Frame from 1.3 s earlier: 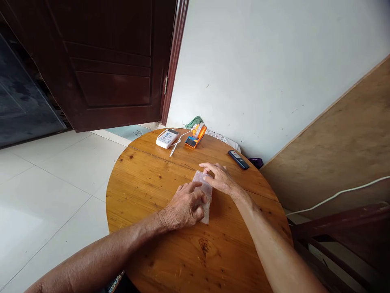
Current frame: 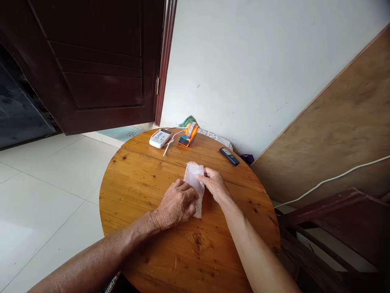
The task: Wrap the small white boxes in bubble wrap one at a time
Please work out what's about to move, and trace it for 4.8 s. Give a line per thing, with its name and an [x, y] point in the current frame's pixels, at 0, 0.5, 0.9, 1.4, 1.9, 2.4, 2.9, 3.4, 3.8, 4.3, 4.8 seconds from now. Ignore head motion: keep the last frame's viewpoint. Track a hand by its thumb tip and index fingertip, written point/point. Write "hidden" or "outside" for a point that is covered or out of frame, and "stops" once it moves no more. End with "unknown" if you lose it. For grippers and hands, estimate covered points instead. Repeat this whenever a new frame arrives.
pink bubble wrap sheet: [195, 186] [197, 186] [195, 194] [191, 211] [191, 214] [190, 204] [189, 201] [189, 200] stops
small white box with red print: hidden hidden hidden hidden hidden [189, 213] [187, 208] [187, 206] [187, 206] [188, 202] [188, 200]
left hand: [190, 203]/[198, 200] [190, 200]/[194, 198] [189, 200]/[188, 176] [191, 203]/[190, 199] [182, 212]/[191, 201] [189, 199]/[184, 200] [187, 198]/[189, 196] [188, 205]/[191, 184] [189, 205]/[192, 186] [188, 200]/[189, 181] [184, 192]/[184, 178]
right hand: [195, 175]/[197, 175] [199, 181]/[203, 181] [201, 196]/[203, 198] [200, 212]/[196, 214] [199, 216]/[193, 215] [197, 200]/[197, 202] [189, 205]/[189, 192] [201, 197]/[194, 190] [193, 191]/[191, 187] [193, 182]/[193, 191] [191, 185]/[188, 190]

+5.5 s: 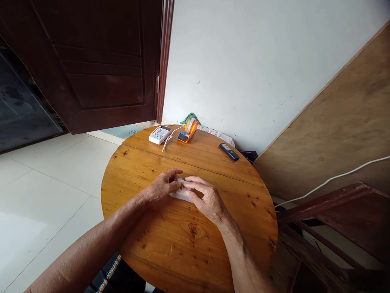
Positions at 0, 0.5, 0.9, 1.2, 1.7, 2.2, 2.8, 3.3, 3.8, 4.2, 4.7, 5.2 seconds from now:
pink bubble wrap sheet: [182, 190] [182, 190] [182, 189] [181, 188] [183, 188] [184, 190] [184, 190] [183, 189] [182, 189] [186, 192] [194, 194] [196, 187]
small white box with red print: hidden hidden hidden hidden hidden [183, 190] [184, 190] [183, 189] [182, 190] [187, 193] [192, 197] [195, 195]
left hand: [184, 184]/[183, 172] [183, 182]/[182, 172] [183, 184]/[182, 172] [184, 184]/[182, 172] [184, 184]/[183, 172] [184, 184]/[183, 172] [183, 185]/[183, 172] [176, 178]/[178, 173] [175, 183]/[178, 172] [187, 196]/[187, 174] [192, 205]/[192, 173] [194, 204]/[193, 170]
right hand: [188, 189]/[181, 186] [187, 191]/[182, 192] [186, 191]/[184, 196] [186, 192]/[186, 196] [190, 191]/[186, 194] [192, 188]/[187, 189] [196, 186]/[194, 192] [197, 188]/[192, 180] [192, 190]/[187, 183] [198, 180]/[195, 181] [210, 173]/[208, 169] [204, 175]/[201, 176]

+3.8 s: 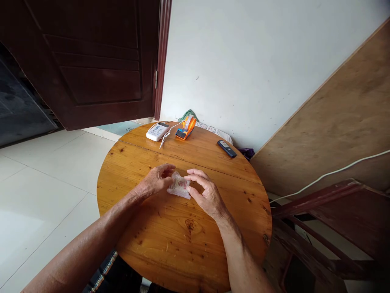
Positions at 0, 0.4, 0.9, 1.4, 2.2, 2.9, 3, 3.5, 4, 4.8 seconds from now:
pink bubble wrap sheet: [179, 186] [183, 188] [191, 190] [193, 183] [185, 189] [189, 180] [187, 178] [191, 177] [187, 180] [184, 191]
small white box with red print: [180, 186] [184, 190] [190, 194] [192, 192] [188, 192] [185, 193] [187, 190] stops
left hand: [172, 180]/[176, 169] [184, 192]/[184, 171] [189, 202]/[190, 169] [191, 200]/[190, 167] [182, 190]/[187, 171] [171, 174]/[170, 177] [169, 170]/[168, 171] [173, 174]/[175, 170] [175, 173]/[179, 171] [179, 205]/[182, 175]
right hand: [189, 186]/[184, 180] [195, 177]/[192, 178] [208, 170]/[206, 165] [201, 171]/[199, 173] [192, 181]/[195, 178] [210, 177]/[206, 178] [213, 176]/[208, 177] [213, 177]/[211, 176] [207, 182]/[202, 179] [207, 181]/[201, 175]

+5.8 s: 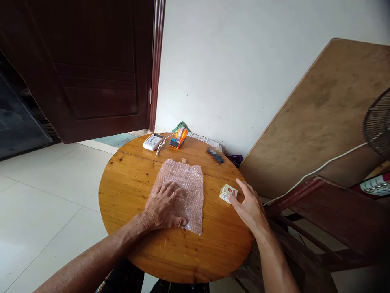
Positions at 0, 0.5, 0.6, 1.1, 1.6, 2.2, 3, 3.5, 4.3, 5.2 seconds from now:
pink bubble wrap sheet: [179, 195] [181, 193] [180, 194] [178, 193] [178, 194] [177, 194] [179, 191] [180, 192] [182, 179] [183, 178]
small white box with red print: [229, 194] [228, 193] [228, 193] [228, 193] [228, 193] [197, 184] [181, 186] stops
left hand: [186, 226]/[181, 190] [184, 203]/[183, 186] [181, 196]/[180, 181] [177, 196]/[175, 177] [198, 231]/[197, 204] [199, 230]/[197, 203] [173, 212]/[173, 185] [173, 211]/[173, 183] [170, 199]/[172, 200] [178, 182]/[177, 184]
right hand: [228, 192]/[231, 179] [189, 185]/[185, 178] [190, 186]/[186, 178] [193, 186]/[191, 178] [201, 183]/[198, 175] [196, 190]/[197, 177] [183, 193]/[183, 179] [183, 195]/[181, 182] [195, 183]/[189, 173] [188, 183]/[186, 185]

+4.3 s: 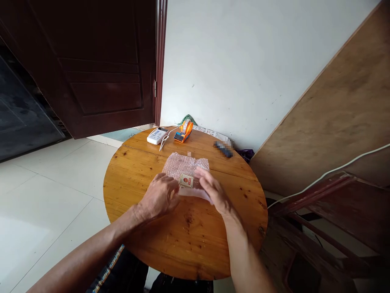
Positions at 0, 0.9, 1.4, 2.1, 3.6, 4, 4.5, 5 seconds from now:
pink bubble wrap sheet: [186, 175] [188, 174] [187, 178] [186, 177] [188, 172] [192, 175] [197, 179] [195, 179]
left hand: [174, 194]/[176, 196] [183, 177]/[181, 180] [179, 180]/[179, 181] [179, 180]/[180, 181] [177, 182]/[179, 181] [184, 188]/[188, 189] [187, 186]/[189, 186] [190, 188]/[191, 186]
right hand: [200, 179]/[195, 169] [193, 179]/[191, 180] [196, 181]/[194, 185] [194, 183]/[191, 185] [187, 188]/[182, 185] [194, 192]/[189, 177] [206, 188]/[213, 181] [201, 188]/[205, 175]

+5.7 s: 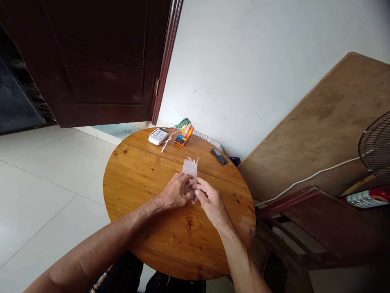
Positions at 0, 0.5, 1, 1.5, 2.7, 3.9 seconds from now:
pink bubble wrap sheet: [190, 178] [191, 179] [192, 180] [191, 178] [191, 194] [190, 183]
left hand: [191, 193]/[194, 181] [188, 190]/[190, 179] [187, 189]/[193, 179] [188, 190]/[195, 189] [189, 191]/[191, 185] [193, 188]/[183, 163]
right hand: [196, 189]/[194, 177] [206, 187]/[206, 175] [198, 184]/[194, 173] [198, 177]/[198, 174] [192, 199]/[189, 193] [195, 173]/[189, 176]

